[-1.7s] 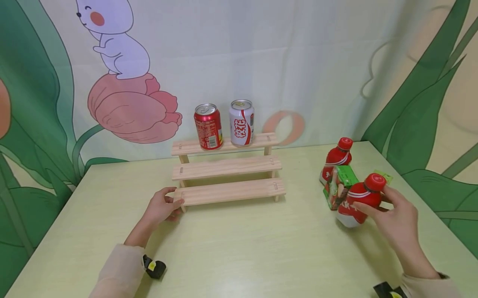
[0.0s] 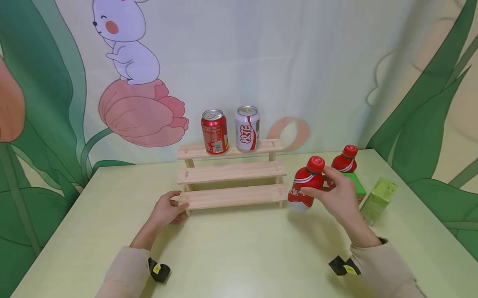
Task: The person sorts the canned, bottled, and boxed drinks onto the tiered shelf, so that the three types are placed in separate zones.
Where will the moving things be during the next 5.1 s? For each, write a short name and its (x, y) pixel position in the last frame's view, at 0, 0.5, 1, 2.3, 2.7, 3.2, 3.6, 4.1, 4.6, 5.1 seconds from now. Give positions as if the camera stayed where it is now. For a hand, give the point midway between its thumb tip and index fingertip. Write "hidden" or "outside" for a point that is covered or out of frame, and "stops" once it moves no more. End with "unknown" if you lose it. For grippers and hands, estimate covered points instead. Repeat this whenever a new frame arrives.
red drink bottle: (305, 185) (289, 176) (272, 168) (237, 153) (228, 152) (217, 153) stops
right hand: (301, 174) (285, 165) (270, 157) (234, 143) (224, 142) (216, 142) stops

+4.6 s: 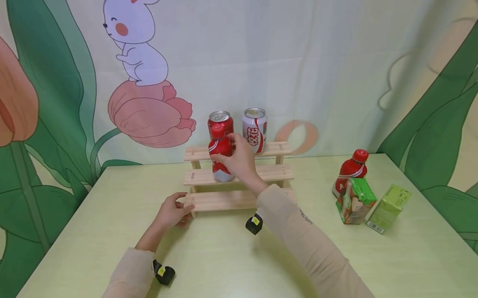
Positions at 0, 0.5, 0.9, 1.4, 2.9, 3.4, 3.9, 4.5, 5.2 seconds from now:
right hand: (221, 145) (221, 146) (227, 148) (239, 158) (301, 168) (332, 158) (351, 149) stops

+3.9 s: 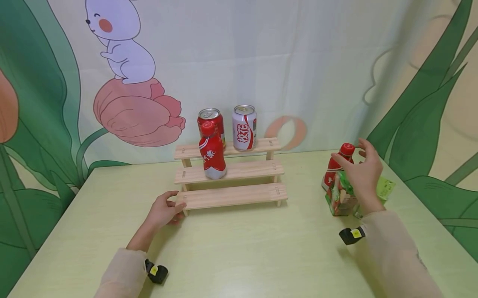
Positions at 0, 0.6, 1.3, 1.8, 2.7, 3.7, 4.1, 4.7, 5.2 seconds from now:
red drink bottle: (337, 166) (337, 166) (339, 164) (341, 161) (338, 149) (318, 148) (308, 148) (292, 147) (279, 147)
right hand: (338, 144) (336, 147) (336, 146) (338, 140) (335, 130) (315, 128) (305, 128) (290, 128) (277, 127)

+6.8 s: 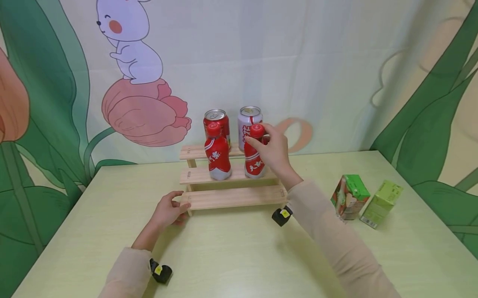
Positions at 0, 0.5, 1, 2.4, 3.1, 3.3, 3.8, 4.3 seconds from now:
right hand: (250, 133) (254, 139) (254, 142) (274, 171) (296, 180) (304, 182) (327, 185) (342, 187)

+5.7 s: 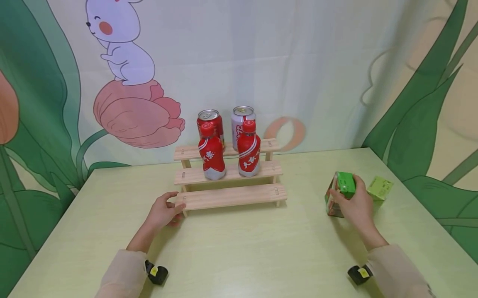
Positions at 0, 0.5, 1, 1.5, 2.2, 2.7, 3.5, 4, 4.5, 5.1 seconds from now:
green and red juice box: (340, 194) (339, 194) (339, 195) (332, 195) (318, 194) (305, 193) (277, 189) (259, 187) (240, 189) (227, 193)
right hand: (335, 179) (336, 178) (334, 178) (326, 179) (312, 177) (301, 177) unknown

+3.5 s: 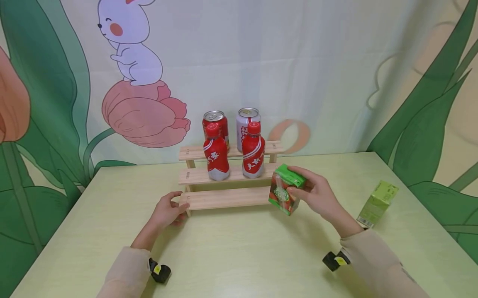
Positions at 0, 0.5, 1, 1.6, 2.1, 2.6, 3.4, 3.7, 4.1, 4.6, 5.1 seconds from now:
green and red juice box: (281, 191) (263, 188) (244, 190) (231, 193) (223, 190) (229, 191) (223, 189) (219, 189) stops

